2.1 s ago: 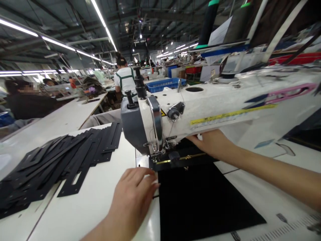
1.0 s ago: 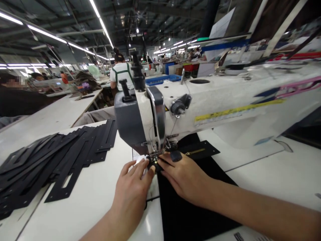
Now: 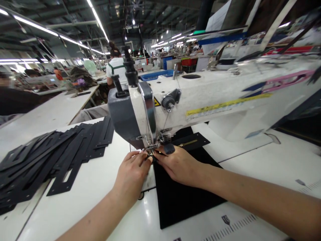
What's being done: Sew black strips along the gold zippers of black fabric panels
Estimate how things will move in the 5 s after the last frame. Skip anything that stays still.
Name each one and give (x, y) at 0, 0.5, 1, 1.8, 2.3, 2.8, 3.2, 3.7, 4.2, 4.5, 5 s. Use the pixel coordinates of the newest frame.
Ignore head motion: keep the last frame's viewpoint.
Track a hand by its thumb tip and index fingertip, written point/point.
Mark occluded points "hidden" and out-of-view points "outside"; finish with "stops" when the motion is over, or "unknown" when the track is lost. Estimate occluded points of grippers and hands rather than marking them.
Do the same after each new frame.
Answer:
black fabric panel with gold zipper and black strip: (184, 184) (182, 181) (181, 181) (181, 221) (180, 231) (188, 203) (181, 185) (183, 185) (179, 194) (183, 204) (183, 186)
left hand: (152, 162)/(154, 161) (149, 161)/(152, 162) (148, 159)/(151, 162) (145, 200)/(158, 195) (165, 181)/(172, 177) (147, 222)/(161, 223) (149, 187)/(158, 178) (149, 188)/(157, 179) (142, 187)/(154, 168) (147, 186)/(159, 171) (145, 184)/(156, 168)
right hand: (160, 160)/(152, 157) (159, 160)/(152, 156) (158, 159)/(149, 155) (199, 193)/(196, 204) (199, 224)/(182, 223) (192, 165)/(184, 161) (186, 157)/(180, 156) (182, 141)/(185, 143) (164, 173)/(154, 162) (165, 174)/(153, 163) (158, 198)/(161, 185)

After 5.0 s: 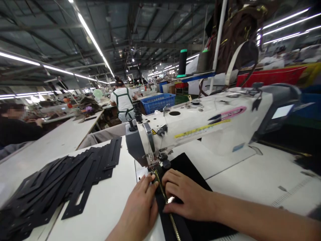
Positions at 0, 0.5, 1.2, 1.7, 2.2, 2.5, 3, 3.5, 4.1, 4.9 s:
black fabric panel with gold zipper and black strip: (185, 199) (181, 196) (173, 186) (169, 181) (169, 183) (174, 175) (177, 168) (174, 168) (173, 166) (174, 162)
left hand: (152, 200)/(160, 185) (156, 203)/(163, 196) (155, 188)/(160, 183) (151, 182)/(157, 181) (153, 187)/(159, 182) (154, 202)/(162, 191) (156, 192)/(160, 191) (156, 189)/(160, 188) (152, 190)/(157, 183) (153, 180)/(156, 180)
right hand: (164, 211)/(166, 199) (169, 204)/(161, 187) (165, 184)/(156, 174) (161, 173)/(156, 174) unknown

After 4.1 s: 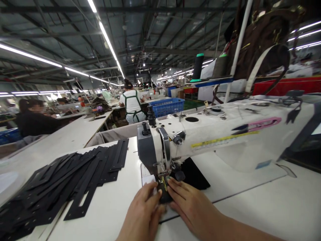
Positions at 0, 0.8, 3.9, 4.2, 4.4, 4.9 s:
black fabric panel with gold zipper and black strip: (185, 175) (185, 171) (198, 187) (195, 196) (199, 197) (198, 194)
left hand: (160, 201)/(166, 193) (161, 189)/(164, 190) (208, 217)/(201, 204) (161, 200)/(165, 194) (159, 195)/(164, 193) (162, 195)/(165, 192)
right hand: (172, 196)/(165, 187) (166, 188)/(163, 182) unknown

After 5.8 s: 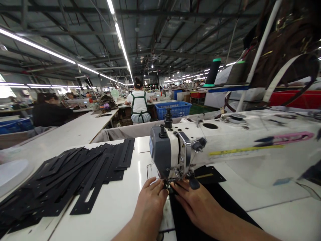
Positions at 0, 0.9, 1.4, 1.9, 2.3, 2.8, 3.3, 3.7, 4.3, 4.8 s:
black fabric panel with gold zipper and black strip: (208, 197) (189, 174) (201, 212) (216, 218) outside outside (201, 231) outside outside outside
left hand: (167, 189)/(170, 192) (167, 192)/(166, 193) (178, 231)/(166, 210) outside/(163, 222) (174, 226)/(175, 204) (167, 198)/(178, 190) (170, 193)/(174, 194) (166, 190)/(167, 186) (173, 191)/(174, 174) (183, 192)/(177, 175)

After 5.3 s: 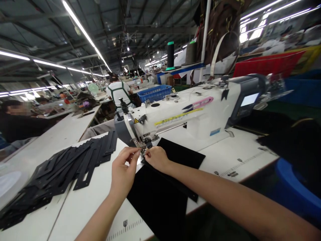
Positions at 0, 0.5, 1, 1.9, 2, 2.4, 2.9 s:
left hand: (139, 154)/(141, 153) (137, 159)/(138, 156) (139, 153)/(141, 155) (138, 155)/(139, 158) stops

